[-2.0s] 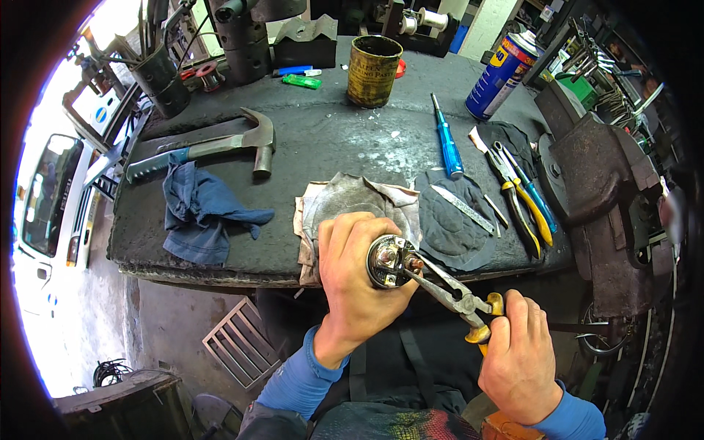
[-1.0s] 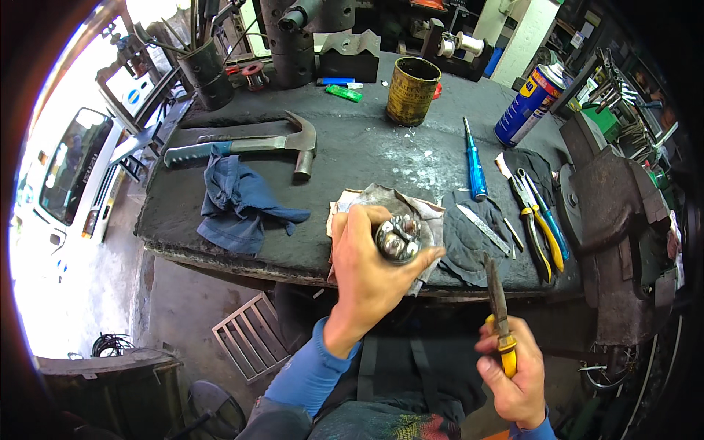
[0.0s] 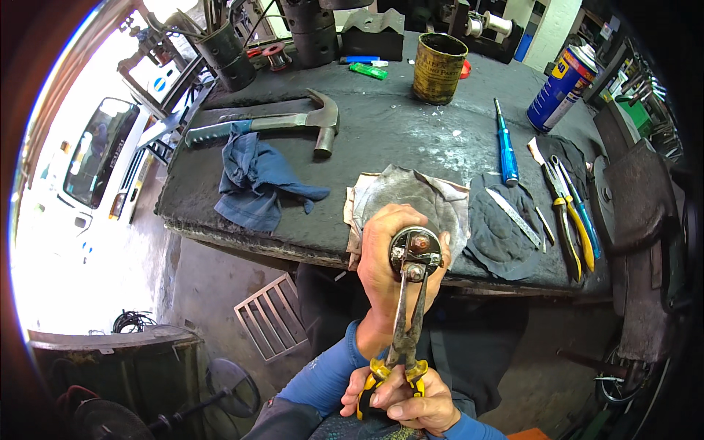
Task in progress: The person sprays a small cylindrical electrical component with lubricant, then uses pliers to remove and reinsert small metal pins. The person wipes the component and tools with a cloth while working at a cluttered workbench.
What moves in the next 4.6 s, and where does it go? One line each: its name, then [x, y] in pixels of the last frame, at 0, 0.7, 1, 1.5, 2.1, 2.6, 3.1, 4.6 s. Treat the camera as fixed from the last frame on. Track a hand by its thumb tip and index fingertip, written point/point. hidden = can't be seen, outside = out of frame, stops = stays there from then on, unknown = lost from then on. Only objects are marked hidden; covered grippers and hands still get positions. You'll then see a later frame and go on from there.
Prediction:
cylindrical metal solenoid with copper terminals: [416, 254] [414, 258] [416, 257] [416, 261] [416, 265] [422, 264] [447, 245] [446, 262]
yellow-handled needle-nose pliers: [403, 350] [399, 355] [402, 355] [404, 358] [406, 361] [425, 362] [514, 312] [500, 329]
left hand: [443, 239]/[419, 219] [442, 238]/[412, 223] [443, 238]/[412, 222] [443, 238]/[412, 223] [442, 241]/[411, 227] [446, 243]/[418, 222] [449, 253]/[446, 219] [445, 262]/[449, 230]
right hand: [398, 417]/[376, 400] [388, 415]/[373, 399] [389, 413]/[373, 398] [396, 419]/[375, 404] [400, 422]/[376, 404] [415, 418]/[397, 401] [516, 354]/[525, 328] [506, 367]/[519, 338]

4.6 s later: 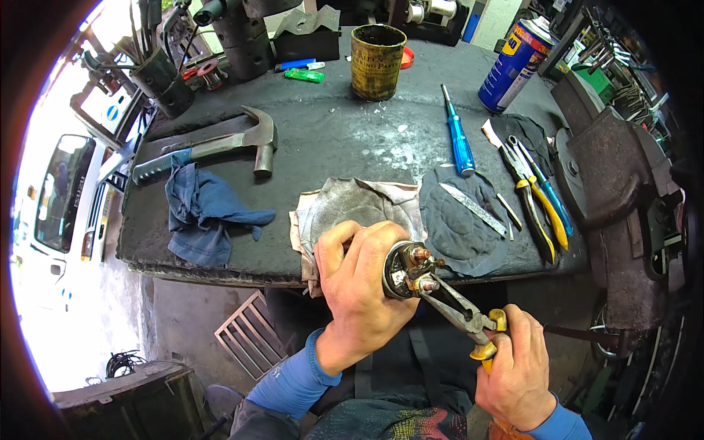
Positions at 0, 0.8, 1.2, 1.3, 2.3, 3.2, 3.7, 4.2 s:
cylindrical metal solenoid with copper terminals: [406, 269] [406, 270] [407, 270] [408, 269] [408, 267] [407, 265] [407, 263] [382, 249]
yellow-handled needle-nose pliers: [476, 324] [470, 326] [467, 327] [469, 326] [473, 320] [470, 320] [475, 322] [467, 305]
left hand: [407, 267]/[404, 238] [408, 266]/[404, 237] [406, 267]/[405, 237] [406, 266]/[403, 237] [408, 267]/[402, 236] [409, 261]/[404, 233] [413, 261]/[407, 233] [402, 251]/[384, 223]
right hand: [489, 361]/[497, 332] [486, 366]/[495, 335] [486, 368]/[495, 339] [489, 363]/[498, 339] [503, 346]/[520, 281] [494, 356]/[502, 308] [495, 348]/[503, 308] [484, 334]/[502, 287]

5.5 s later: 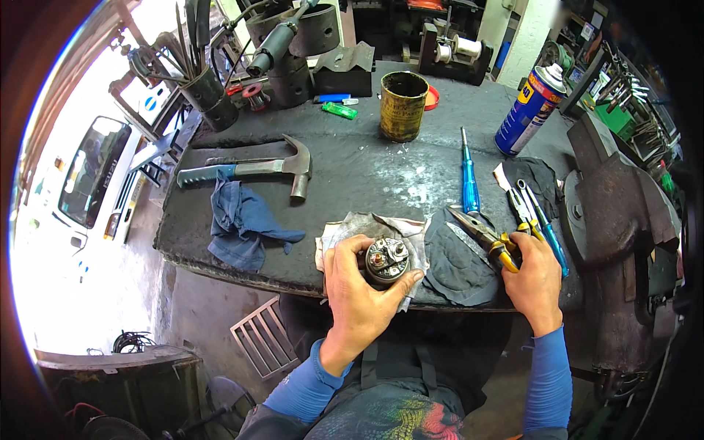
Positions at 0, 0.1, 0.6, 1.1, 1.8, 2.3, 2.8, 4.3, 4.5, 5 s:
yellow-handled needle-nose pliers: [489, 239] [499, 232] [490, 167] [529, 231] [485, 217] [479, 219] stops
yellow and black combination pliers: [524, 217] [524, 217] [524, 217] [524, 217] [524, 217] [524, 217] [525, 221] [625, 241] [642, 211] [636, 166]
small metal punch: hidden hidden [449, 189] [407, 196] [407, 203] [417, 217] [431, 225] [430, 220] [423, 221] [418, 222]
left hand: [412, 276]/[365, 239] [416, 284]/[363, 237] [445, 217]/[439, 189] [403, 222]/[404, 207] [394, 224]/[409, 221] [408, 233]/[421, 221] [418, 231]/[433, 226] [418, 226]/[433, 224] [414, 226]/[429, 223] [402, 230]/[418, 230]
right hand: [509, 261]/[515, 236] [517, 259]/[524, 232] [442, 222]/[459, 179] [498, 279]/[506, 252] [498, 277]/[516, 243] [538, 288]/[546, 271] [542, 287]/[549, 262] [614, 302]/[590, 303] [630, 283]/[601, 278] [629, 249]/[599, 242]

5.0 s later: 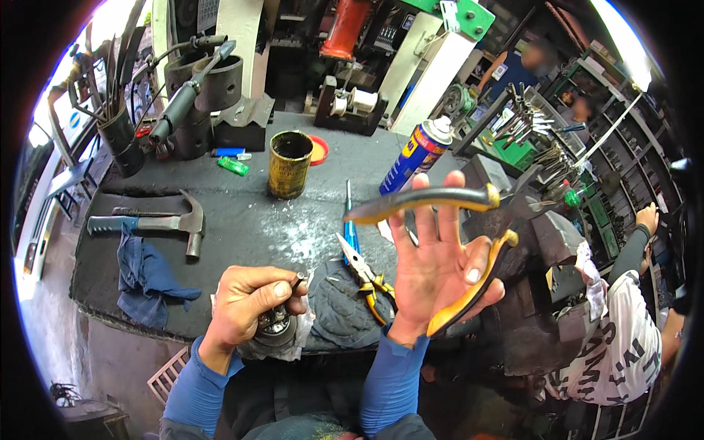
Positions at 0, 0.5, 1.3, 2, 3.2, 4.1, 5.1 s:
yellow and black combination pliers: [510, 213] [385, 274] [340, 275] [416, 244] [457, 222] [343, 273] [423, 301]
small metal punch: [296, 283] [305, 281] [313, 286] [315, 285] [310, 284] [305, 278] [300, 290]
left hand: [284, 289]/[300, 286] [294, 286]/[309, 283] [299, 291]/[311, 287] [299, 292]/[310, 287] [297, 292]/[306, 286] [291, 285]/[301, 287] [283, 298]/[299, 285]
right hand: [506, 286]/[471, 285] [372, 335]/[386, 317] [375, 339]/[366, 267] [390, 321]/[407, 251] [391, 306]/[408, 242] [373, 326]/[357, 262] [397, 346]/[427, 299]

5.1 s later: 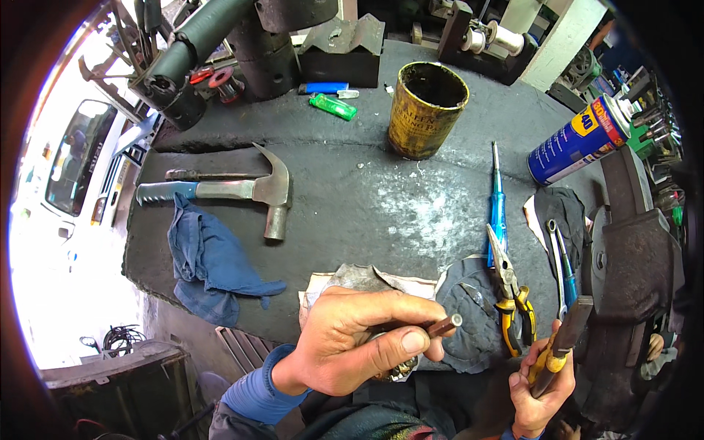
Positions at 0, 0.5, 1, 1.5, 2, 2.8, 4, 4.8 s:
yellow and black combination pliers: [565, 341] [567, 333] [562, 339] [501, 301] [567, 235] [526, 232] [500, 195] [540, 318]
small metal punch: [442, 327] [447, 336] [451, 332] [451, 331] [447, 313] [434, 304] [413, 294] [413, 282]
left hand: [417, 338]/[441, 316] [421, 349]/[442, 325] [426, 345]/[446, 322] [427, 342]/[433, 322] [424, 331]/[432, 314] [412, 323]/[425, 307] [403, 317]/[412, 299] [393, 290]/[406, 293]
right hand: [514, 374]/[557, 319] [514, 367]/[560, 311] [514, 373]/[559, 312] [522, 368]/[534, 269] [544, 348]/[551, 239] [534, 336]/[540, 232] [521, 319]/[508, 225] [494, 398]/[507, 329]

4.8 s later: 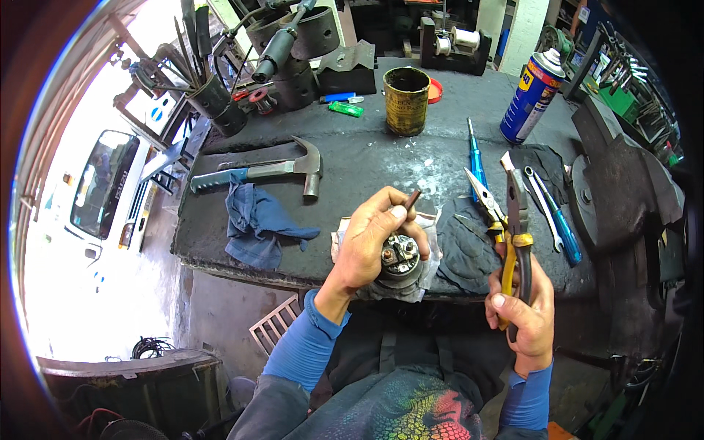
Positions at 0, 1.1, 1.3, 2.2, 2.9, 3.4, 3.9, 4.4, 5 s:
cylindrical metal solenoid with copper terminals: [399, 258] [403, 252] [395, 244] [398, 244] [398, 253] [409, 253] stops
yellow and black combination pliers: [518, 223] [485, 256] [483, 257] [468, 269] [469, 276] [480, 269] [487, 267] [493, 265] [565, 220]
small metal punch: [409, 202] [391, 187] [349, 198] [378, 178] [370, 195] [415, 201] [420, 193] [441, 211] [453, 224]
left hand: [395, 206]/[407, 215] [373, 194]/[391, 200] [348, 205]/[367, 204] [374, 185]/[384, 184] [374, 200]/[383, 200] [403, 206]/[428, 212] [413, 198]/[434, 214] [430, 218]/[447, 214] [439, 225]/[448, 235]
right hand: [496, 296]/[499, 246] [464, 326]/[475, 273] [464, 327]/[473, 274] [452, 330]/[460, 275] [451, 327]/[461, 279] [456, 319]/[467, 285] [459, 320]/[469, 283] [464, 317]/[472, 282] [499, 275]/[547, 219]

